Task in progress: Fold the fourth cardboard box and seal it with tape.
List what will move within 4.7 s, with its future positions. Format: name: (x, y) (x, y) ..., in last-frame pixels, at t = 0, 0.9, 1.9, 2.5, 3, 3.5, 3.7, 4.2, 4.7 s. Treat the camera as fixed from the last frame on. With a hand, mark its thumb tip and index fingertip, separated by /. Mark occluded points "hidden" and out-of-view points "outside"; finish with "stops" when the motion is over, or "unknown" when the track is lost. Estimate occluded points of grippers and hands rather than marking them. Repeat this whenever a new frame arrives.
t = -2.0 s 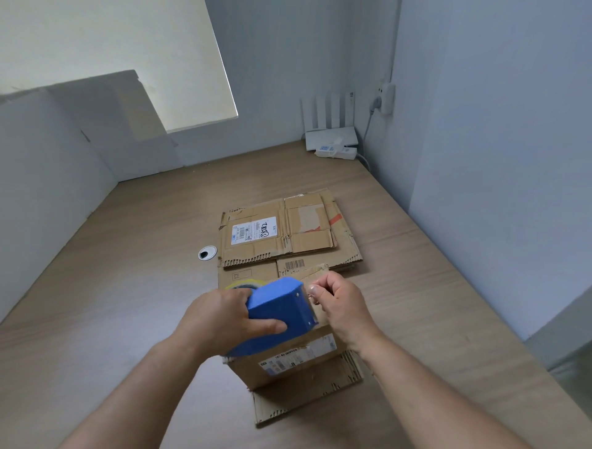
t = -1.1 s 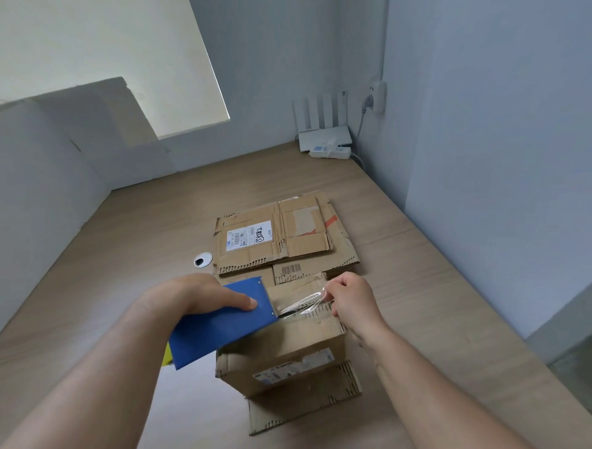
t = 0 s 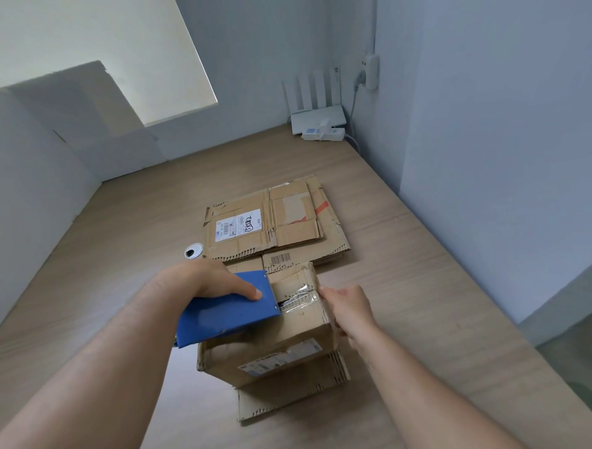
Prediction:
blue tape dispenser: (225, 312) (221, 305) (130, 362) (165, 333) (169, 357) stops
small cardboard box: (275, 343) (275, 343) (275, 343) (275, 343) (262, 338) (265, 335) (265, 334) (269, 354) (272, 357)
left hand: (262, 292)/(228, 291) (250, 292)/(226, 292) (136, 353)/(132, 362) (170, 341)/(156, 333) (200, 323)/(182, 301) (230, 299)/(217, 329) (209, 302)/(213, 323) (252, 414)/(223, 365) (282, 405)/(229, 332)
right hand: (320, 286)/(326, 301) (309, 278)/(311, 295) (305, 280)/(306, 293) (303, 282)/(308, 294) (304, 282)/(306, 297) (264, 295)/(312, 282) (286, 283)/(300, 294) (260, 275)/(309, 252) (271, 336)/(273, 293)

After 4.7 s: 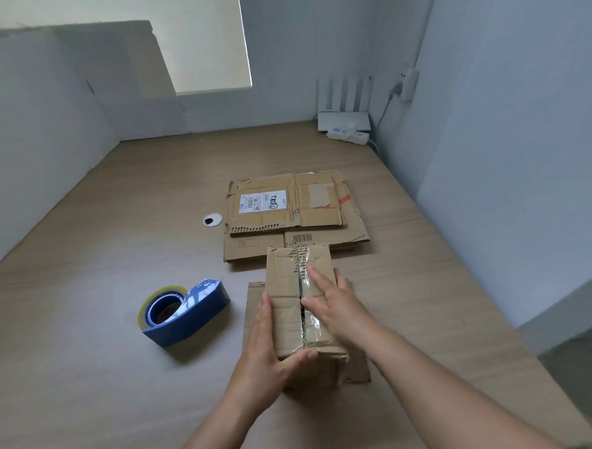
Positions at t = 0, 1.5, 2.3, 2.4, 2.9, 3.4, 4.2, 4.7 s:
blue tape dispenser: (183, 312) (183, 312) (181, 303) (181, 305) (217, 286) (244, 307) (152, 355) (171, 347)
small cardboard box: (303, 315) (296, 298) (284, 288) (283, 287) (292, 292) stops
left hand: (320, 351)/(267, 286) (299, 349)/(269, 287) (209, 307)/(180, 306) (208, 306)/(186, 312) (225, 307)/(228, 287) (247, 331)/(257, 302) (187, 323)/(161, 349) (219, 309)/(172, 340)
right hand: (302, 297)/(306, 260) (302, 334)/(300, 308) (305, 326)/(291, 292) (304, 323)/(292, 289) (297, 266)/(290, 252) (289, 263)/(288, 268) (353, 280)/(356, 294) (349, 291)/(352, 303)

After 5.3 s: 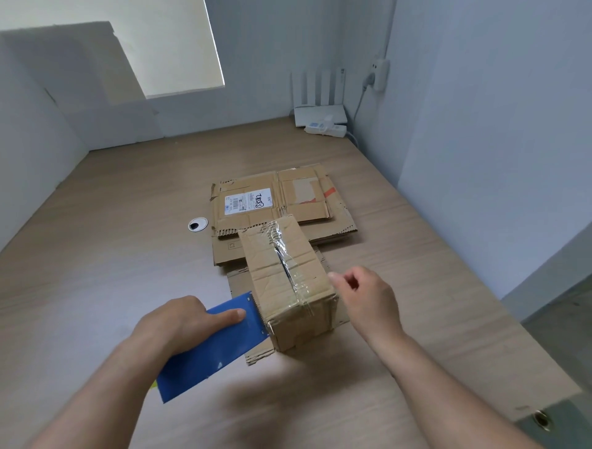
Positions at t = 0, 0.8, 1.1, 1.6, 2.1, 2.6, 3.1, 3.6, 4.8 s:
blue tape dispenser: (209, 348) (194, 363) (184, 351) (185, 366) stops
small cardboard box: (288, 284) (288, 284) (288, 284) (286, 282) (286, 284) (285, 284) (286, 284) (286, 281) (344, 306)
left hand: (240, 307)/(202, 331) (210, 324)/(184, 349) (200, 351)/(184, 358) (278, 285)/(251, 290) (276, 288)/(253, 259) (277, 313)/(270, 266) (270, 319)/(272, 267) (281, 302)/(269, 268) (293, 287)/(256, 274)
right hand: (333, 274)/(341, 286) (323, 278)/(327, 287) (322, 279)/(326, 288) (296, 279)/(328, 283) (297, 282)/(315, 251) (312, 299)/(295, 264) (320, 303)/(293, 270) (325, 296)/(309, 274) (357, 251)/(348, 233)

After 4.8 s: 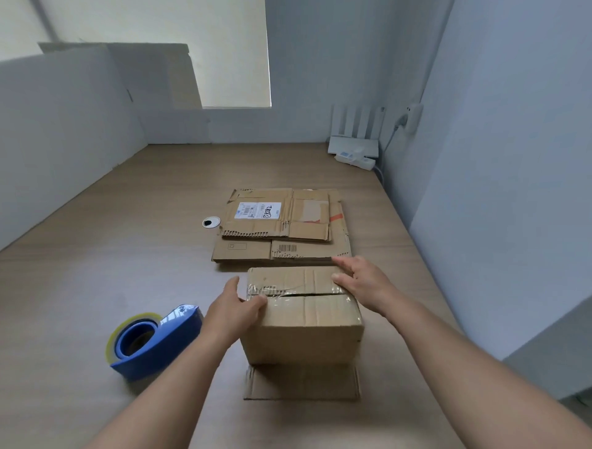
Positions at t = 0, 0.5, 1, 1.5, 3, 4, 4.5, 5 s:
blue tape dispenser: (154, 341) (154, 341) (154, 341) (153, 332) (180, 292) (142, 319) (164, 327) (134, 329)
small cardboard box: (303, 324) (283, 315) (264, 299) (266, 294) stops
left hand: (261, 293)/(235, 274) (266, 332)/(240, 324) (264, 327)/(243, 289) (180, 334)/(156, 326) (198, 309)/(218, 295) (200, 301)/(175, 319) (212, 310)/(199, 329) (200, 308)/(173, 327)
right hand: (332, 275)/(331, 257) (308, 304)/(313, 303) (269, 325)/(268, 288) (266, 319)/(272, 283) (260, 257)/(258, 261) (317, 314)/(315, 321) (319, 303)/(318, 316) (304, 298)/(307, 307)

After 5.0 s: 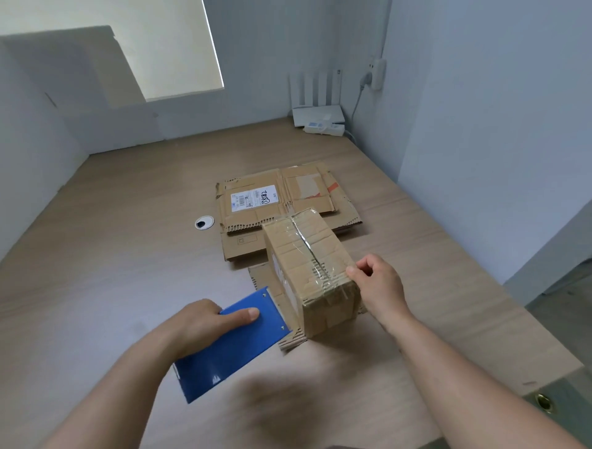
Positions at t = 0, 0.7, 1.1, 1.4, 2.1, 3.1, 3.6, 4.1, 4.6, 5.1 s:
blue tape dispenser: (231, 344) (212, 360) (204, 359) (239, 345) stops
left hand: (259, 307)/(230, 336) (235, 318)/(216, 325) (227, 342)/(207, 349) (301, 273)/(272, 265) (315, 290)/(296, 252) (292, 303)/(294, 254) (297, 292)/(287, 256) (316, 293)/(285, 262) (297, 312)/(287, 257) (293, 307)/(287, 259)
right hand: (348, 268)/(354, 275) (345, 267)/(352, 275) (337, 271)/(337, 259) (323, 267)/(337, 269) (318, 291)/(322, 249) (344, 285)/(318, 250) (343, 307)/(326, 262) (341, 295)/(319, 260) (355, 278)/(313, 255) (339, 287)/(312, 255)

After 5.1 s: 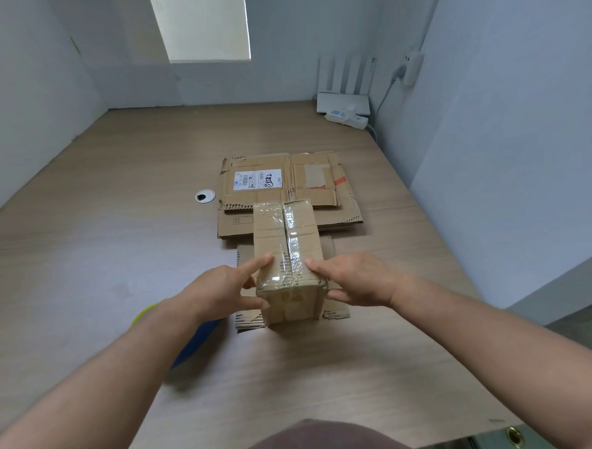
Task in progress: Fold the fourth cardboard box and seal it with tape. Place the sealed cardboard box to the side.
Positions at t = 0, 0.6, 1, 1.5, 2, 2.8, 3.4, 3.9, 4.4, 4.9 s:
small cardboard box: (290, 262) (289, 260) (291, 263) (299, 263) (293, 251) (297, 264) (240, 304) hidden hidden hidden
left hand: (269, 298)/(272, 248) (269, 283)/(266, 243) (266, 240)/(262, 244) (265, 214)/(274, 236) (222, 230)/(258, 242) (293, 293)/(252, 247) (189, 346)/(219, 344) unknown
right hand: (320, 287)/(299, 249) (316, 289)/(312, 259) (313, 228)/(322, 222) (317, 202)/(313, 233) (354, 204)/(330, 245) (325, 279)/(336, 216) (305, 281)/(289, 255) unknown

